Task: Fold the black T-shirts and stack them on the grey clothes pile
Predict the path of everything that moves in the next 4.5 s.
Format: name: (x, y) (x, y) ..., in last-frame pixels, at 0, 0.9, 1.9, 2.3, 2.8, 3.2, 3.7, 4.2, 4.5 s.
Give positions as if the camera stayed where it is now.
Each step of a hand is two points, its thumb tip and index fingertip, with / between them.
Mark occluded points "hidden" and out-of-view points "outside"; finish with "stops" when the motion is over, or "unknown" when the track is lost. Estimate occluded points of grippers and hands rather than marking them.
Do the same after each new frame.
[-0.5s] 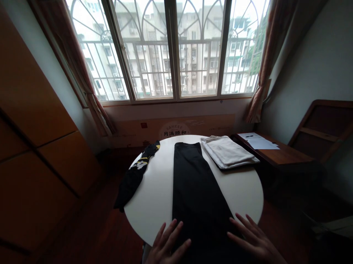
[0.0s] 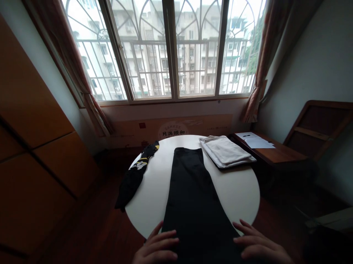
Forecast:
plain black T-shirt: (196, 207) (191, 187) (188, 179) (188, 179) (188, 179) (188, 179) (190, 179) (188, 184) (189, 183)
right hand: outside/(241, 259) (205, 157)/(203, 159) (185, 170)/(183, 163) (185, 160)/(184, 154) (202, 206)/(194, 187) (215, 204)/(204, 193) (214, 200)/(212, 202) (217, 212)/(215, 202) (216, 200)/(213, 197)

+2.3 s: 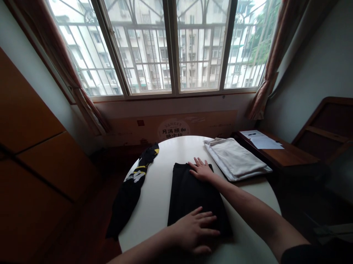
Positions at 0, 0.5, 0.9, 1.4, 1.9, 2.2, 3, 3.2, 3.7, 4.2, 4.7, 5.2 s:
plain black T-shirt: (196, 198) (196, 198) (196, 198) (198, 201) (199, 214) (200, 213) (234, 155) (236, 120) (241, 155) (238, 155) (235, 156) (235, 156)
left hand: (213, 258)/(223, 236) (187, 180)/(186, 171) (184, 201)/(187, 187) (170, 243)/(180, 240) (176, 262)/(179, 248) (173, 243)/(180, 233) (206, 122)/(205, 121) (216, 107)/(218, 105) (235, 175)/(239, 174) (237, 192)/(244, 185) (218, 220)/(223, 208) (222, 230)/(224, 208)
right hand: (190, 171)/(189, 162) (216, 240)/(204, 212) (231, 235)/(217, 219) (231, 235)/(229, 236) (241, 261)/(235, 240) (238, 242)/(232, 234) (259, 118)/(255, 116) (261, 104)/(261, 101) (267, 165)/(262, 164) (243, 147)/(240, 141) (221, 149)/(221, 143) (226, 160)/(224, 152)

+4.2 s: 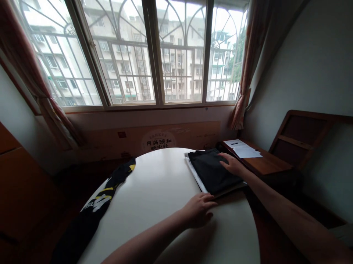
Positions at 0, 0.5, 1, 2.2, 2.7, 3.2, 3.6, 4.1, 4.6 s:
left hand: (213, 217)/(220, 206) (193, 257)/(199, 238) outside/(200, 237) outside/(201, 238) outside/(200, 238) outside/(200, 239) (167, 214)/(169, 219) (153, 210)/(154, 208) (153, 218)/(153, 215)
right hand: (221, 162)/(218, 154) (201, 164)/(202, 157) (206, 176)/(205, 166) (225, 197)/(206, 182) (219, 192)/(204, 179) (223, 196)/(208, 186) (175, 191)/(175, 181) (173, 203)/(172, 191) (176, 211)/(173, 207)

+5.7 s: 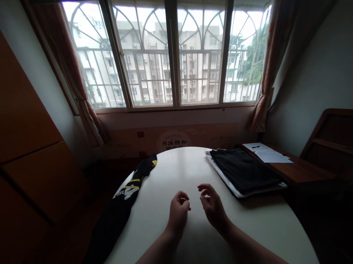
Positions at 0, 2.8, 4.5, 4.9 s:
black T-shirt with yellow and white print: (122, 202) (198, 220) (183, 202) (182, 211)
left hand: (188, 203)/(188, 201) outside/(217, 250) unknown
right hand: (201, 199)/(198, 189) (201, 199)/(197, 186) (246, 173)/(249, 172) (232, 175)/(227, 177)

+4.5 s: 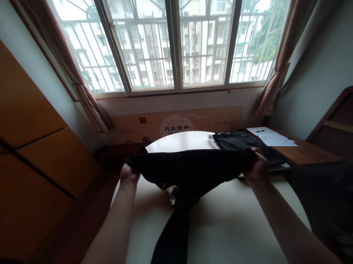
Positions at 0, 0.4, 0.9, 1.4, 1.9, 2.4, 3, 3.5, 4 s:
black T-shirt with yellow and white print: (185, 180) (185, 187) (183, 192) (182, 195) (183, 195) (183, 197) (187, 180) (185, 177) (180, 188)
right hand: (249, 153)/(252, 152) (235, 156)/(229, 158) (211, 171)/(219, 181) (199, 193)/(193, 179) (210, 182)/(197, 177) (204, 178)/(203, 177) (198, 145)/(198, 144) (196, 140)/(196, 137) (200, 198)/(191, 190)

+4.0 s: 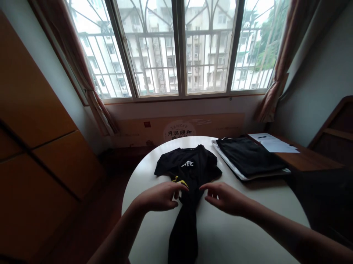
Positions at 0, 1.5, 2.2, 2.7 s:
black T-shirt with yellow and white print: (189, 187) (191, 194) (202, 232) (198, 223)
left hand: (175, 203)/(190, 193) (204, 236)/(211, 236) outside (163, 202)/(165, 198)
right hand: (207, 197)/(199, 190) (212, 200)/(208, 192) (267, 221)/(262, 204) outside/(212, 240)

